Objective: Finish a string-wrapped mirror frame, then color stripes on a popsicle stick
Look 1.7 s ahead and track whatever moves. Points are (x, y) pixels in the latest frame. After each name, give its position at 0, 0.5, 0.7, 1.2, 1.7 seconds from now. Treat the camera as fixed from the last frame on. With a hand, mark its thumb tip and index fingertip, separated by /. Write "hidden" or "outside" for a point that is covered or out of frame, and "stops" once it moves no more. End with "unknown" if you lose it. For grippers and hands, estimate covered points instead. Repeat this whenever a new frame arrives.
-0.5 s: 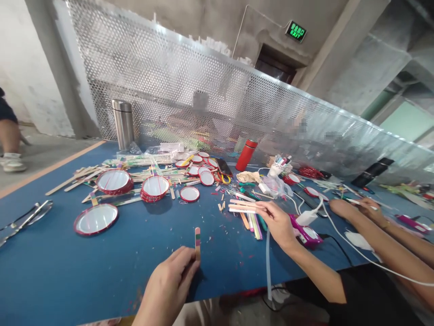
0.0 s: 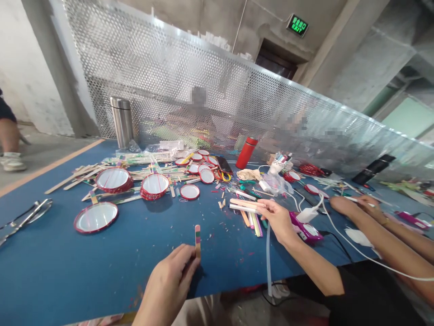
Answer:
bunch of pale marker pens: (247, 206) (245, 204) (244, 203) (243, 199) (239, 197)
right hand: (257, 206)/(257, 201) (254, 205)/(257, 202) (254, 204)/(257, 203) (250, 201)/(254, 200) (247, 199)/(251, 197)

